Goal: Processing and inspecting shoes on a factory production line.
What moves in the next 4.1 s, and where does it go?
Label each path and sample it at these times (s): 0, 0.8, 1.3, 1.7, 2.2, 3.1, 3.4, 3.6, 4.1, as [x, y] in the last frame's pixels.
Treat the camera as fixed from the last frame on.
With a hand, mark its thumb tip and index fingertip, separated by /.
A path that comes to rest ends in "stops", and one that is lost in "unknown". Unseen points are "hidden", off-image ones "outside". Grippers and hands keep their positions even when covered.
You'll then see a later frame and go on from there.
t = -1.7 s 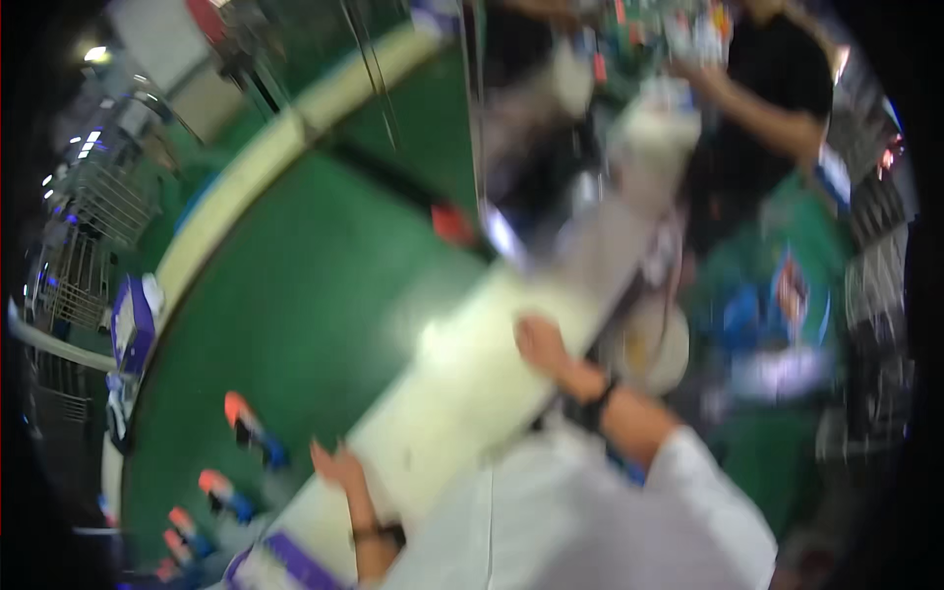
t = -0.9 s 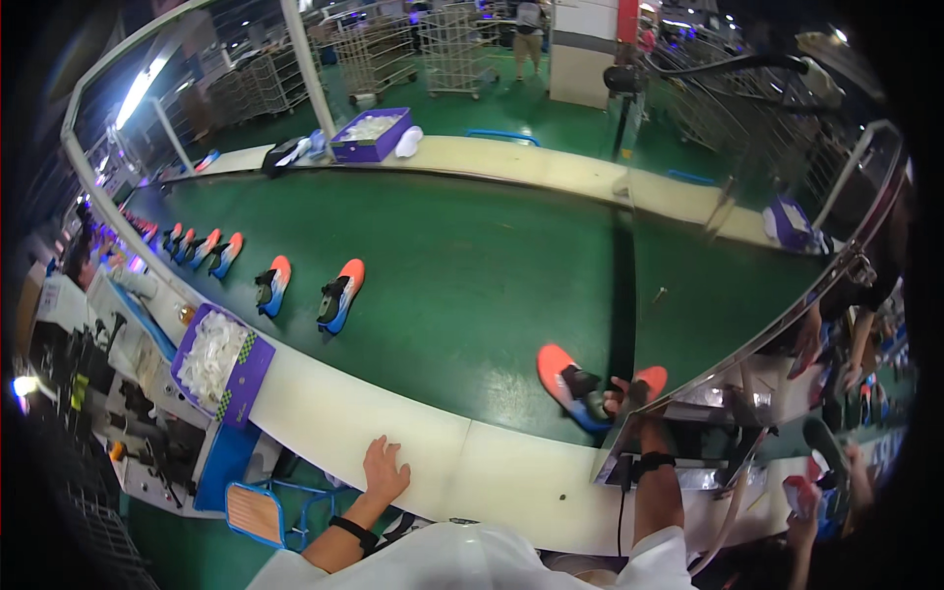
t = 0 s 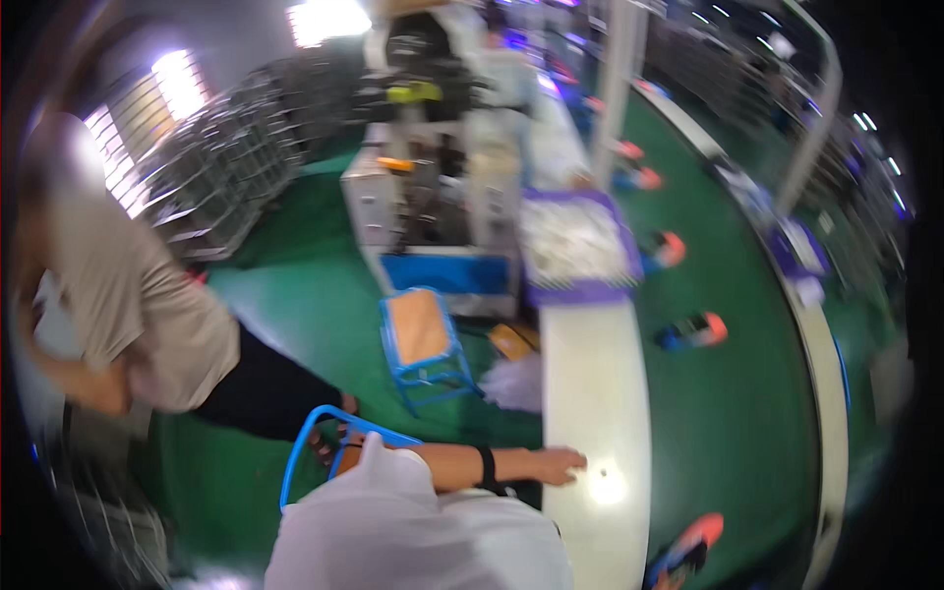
coral and blue sneaker: [687, 550] [612, 477] [613, 469] [616, 469] [621, 505] [632, 515] stops
left hand: [572, 480]/[581, 469] [608, 505]/[629, 497] [603, 498]/[614, 494] [584, 484]/[605, 463] [608, 491]/[632, 487] [605, 516]/[625, 502] stops
right hand: [654, 573]/[673, 563] [591, 523]/[614, 505] [600, 510]/[604, 499] [618, 483]/[632, 466] [605, 527]/[633, 501] [589, 537]/[612, 530] [585, 532]/[603, 527] [603, 540]/[621, 532] [616, 514]/[624, 524]

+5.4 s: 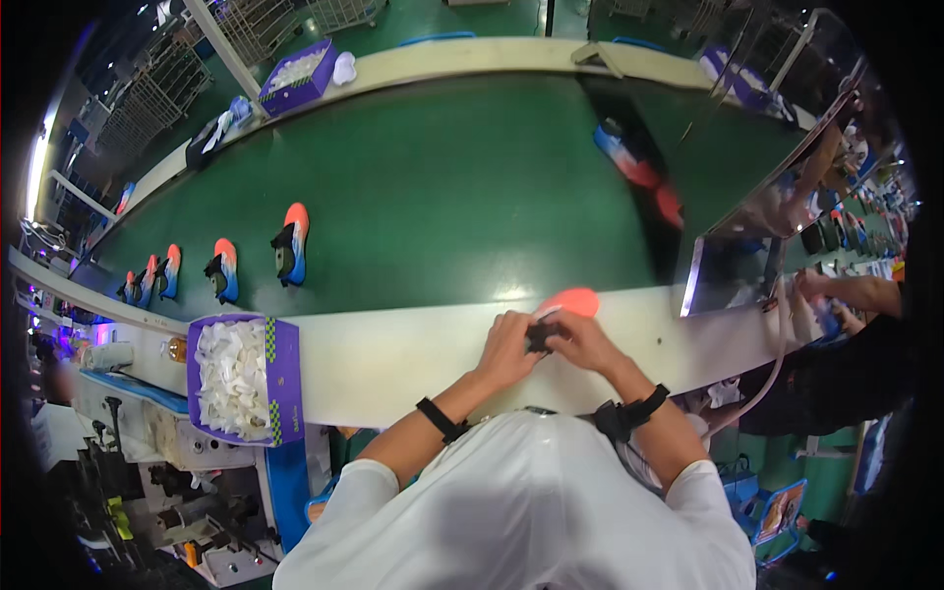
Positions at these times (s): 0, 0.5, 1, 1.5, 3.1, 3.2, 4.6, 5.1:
coral and blue sneaker: [552, 324] [514, 302] [320, 253] stops
coral and blue sneaker: [625, 153] [625, 153] [625, 153] [604, 145] [525, 318] [522, 318] [554, 328] [553, 325]
left hand: [540, 352]/[533, 323] [497, 331]/[489, 318] [430, 350]/[410, 328] [432, 365]/[411, 345] [522, 364]/[520, 333] [520, 359]/[519, 331] [550, 346]/[542, 322] [552, 341]/[543, 317]
right hand: [546, 337]/[551, 323] [603, 324]/[601, 321] [604, 238]/[609, 224] [608, 178]/[615, 170] [546, 319]/[532, 291] [547, 322]/[532, 294] [550, 332]/[556, 316] [553, 331]/[561, 318]

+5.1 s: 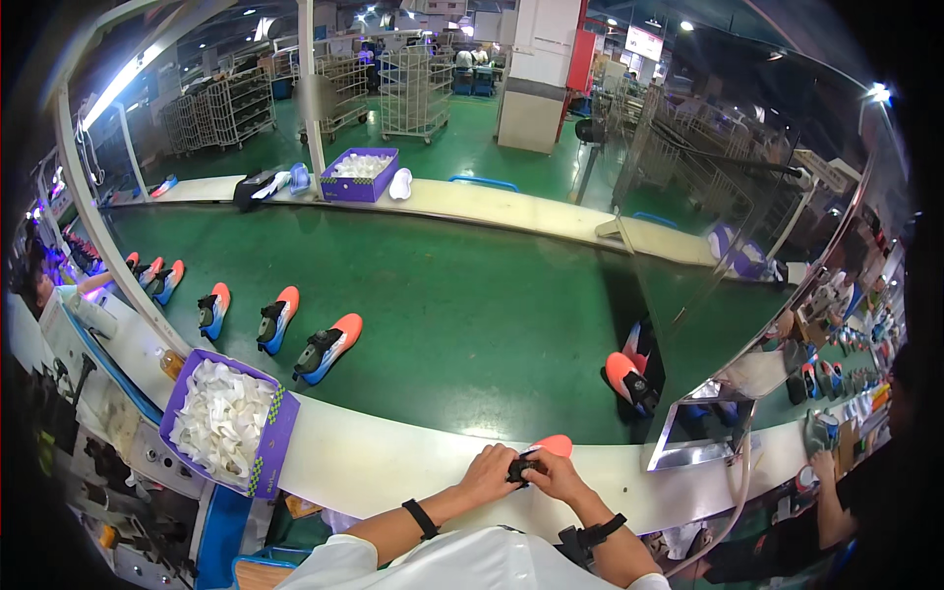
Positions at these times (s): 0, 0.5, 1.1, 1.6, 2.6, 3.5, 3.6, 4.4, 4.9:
coral and blue sneaker: [527, 465] [537, 466] [530, 460] [502, 451] [326, 362] stops
coral and blue sneaker: [630, 382] [630, 382] [630, 382] [630, 382] [606, 389] [496, 466] [490, 468] [521, 469] [537, 463]
left hand: [517, 480]/[513, 459] [529, 478]/[525, 458] [521, 475]/[516, 450] [489, 470]/[487, 465] [434, 476]/[430, 455] [509, 470]/[506, 472] [510, 477]/[504, 471] [479, 457]/[485, 444] [504, 481]/[499, 459]
right hand: [520, 471]/[529, 462] [537, 468]/[540, 457] [530, 462]/[530, 453] [556, 462]/[554, 453] [624, 426]/[639, 403] [505, 492]/[504, 486] [513, 492]/[508, 489] [511, 478]/[504, 460] [521, 490]/[518, 473]

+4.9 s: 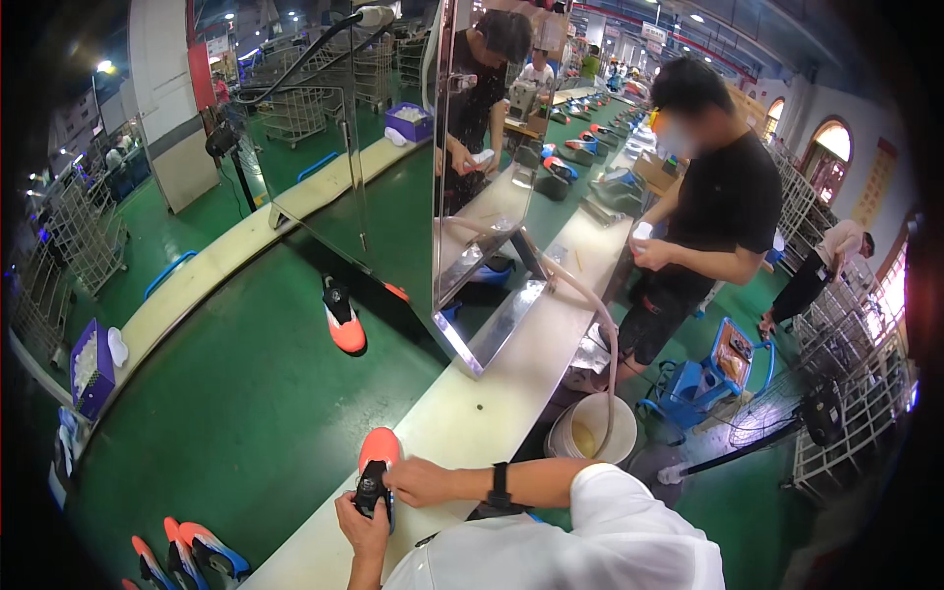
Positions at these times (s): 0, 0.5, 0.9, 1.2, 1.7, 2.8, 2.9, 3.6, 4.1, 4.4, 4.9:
coral and blue sneaker: [375, 476] [376, 463] [375, 477] [373, 479] [385, 474] [386, 476] [391, 475] [219, 533] stops
coral and blue sneaker: [344, 316] [344, 316] [344, 316] [344, 316] [344, 316] [344, 316] [344, 316] [344, 316] [320, 335] [331, 406] [388, 484]
left hand: [383, 504]/[357, 495] [394, 492]/[371, 483] [400, 487]/[375, 478] [399, 487]/[375, 477] [406, 480]/[380, 469] [402, 480]/[376, 467] [407, 487]/[381, 472] [256, 554]/[232, 553] [323, 575]/[293, 572] [327, 519]/[286, 507] [415, 505]/[372, 470]
right hand: [403, 494]/[383, 487] [415, 485]/[395, 479] [391, 477]/[384, 467] [385, 476]/[386, 465] [407, 465]/[393, 452] [392, 463]/[381, 454] [392, 463]/[382, 452] [378, 412]/[378, 407] [327, 358]/[332, 361] [367, 403]/[369, 410] [433, 473]/[419, 456]

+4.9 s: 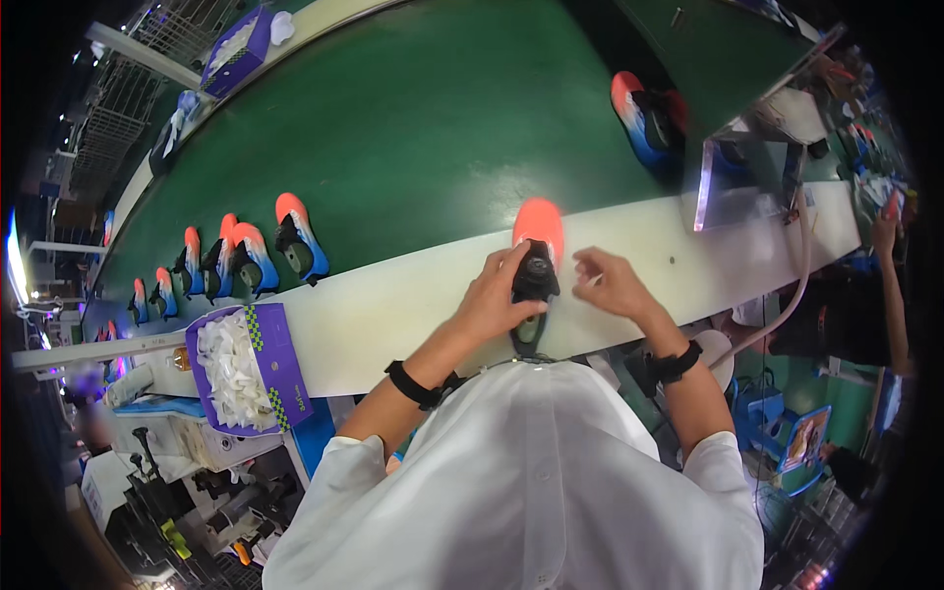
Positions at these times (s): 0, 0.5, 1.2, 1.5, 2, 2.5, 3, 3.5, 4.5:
coral and blue sneaker: [535, 270] [548, 263] [555, 258] [561, 256] [584, 256] [611, 253] [617, 251] [599, 247] [323, 213]
coral and blue sneaker: [642, 118] [642, 118] [642, 118] [642, 118] [642, 118] [642, 118] [642, 118] [642, 118] [573, 227]
left hand: [538, 307]/[523, 241] [567, 280]/[563, 269] [531, 252]/[530, 239] [563, 283]/[557, 252] [565, 283]/[562, 259] [565, 279]/[559, 252] [584, 281]/[576, 257] [569, 286]/[558, 254] [580, 250]/[576, 201]
right hand: [577, 287]/[577, 258] [569, 292]/[566, 285] [575, 269]/[551, 248] [583, 267]/[563, 244] [566, 257]/[576, 249] [568, 260]/[580, 246] [590, 265]/[595, 252] [629, 194]/[635, 197] [593, 281]/[602, 240]

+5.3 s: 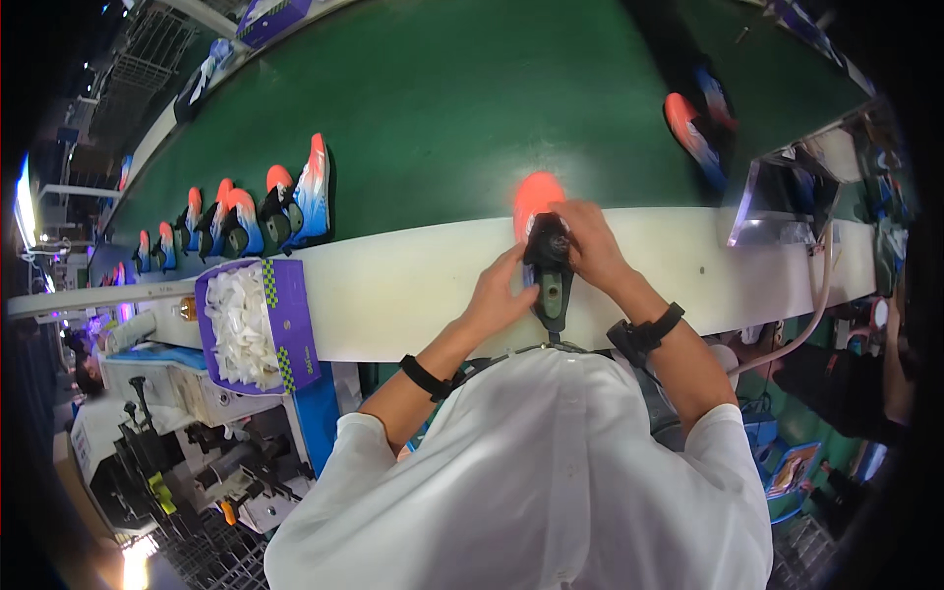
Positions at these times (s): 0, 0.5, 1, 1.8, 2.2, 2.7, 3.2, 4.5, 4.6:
left hand: [522, 277]/[519, 241] [545, 430]/[565, 436] [600, 452]/[610, 454] [659, 426]/[650, 434] [658, 411]/[652, 397] [675, 408]/[671, 404] [691, 412]/[684, 400] [750, 394]/[756, 384] [749, 394]/[755, 382]
right hand: [576, 231]/[561, 206] [595, 443]/[580, 435] [617, 441]/[618, 423] [640, 430]/[658, 402] [654, 411]/[666, 389] [675, 415]/[676, 402] [682, 417]/[680, 405] [750, 417]/[752, 409] [752, 417]/[753, 408]

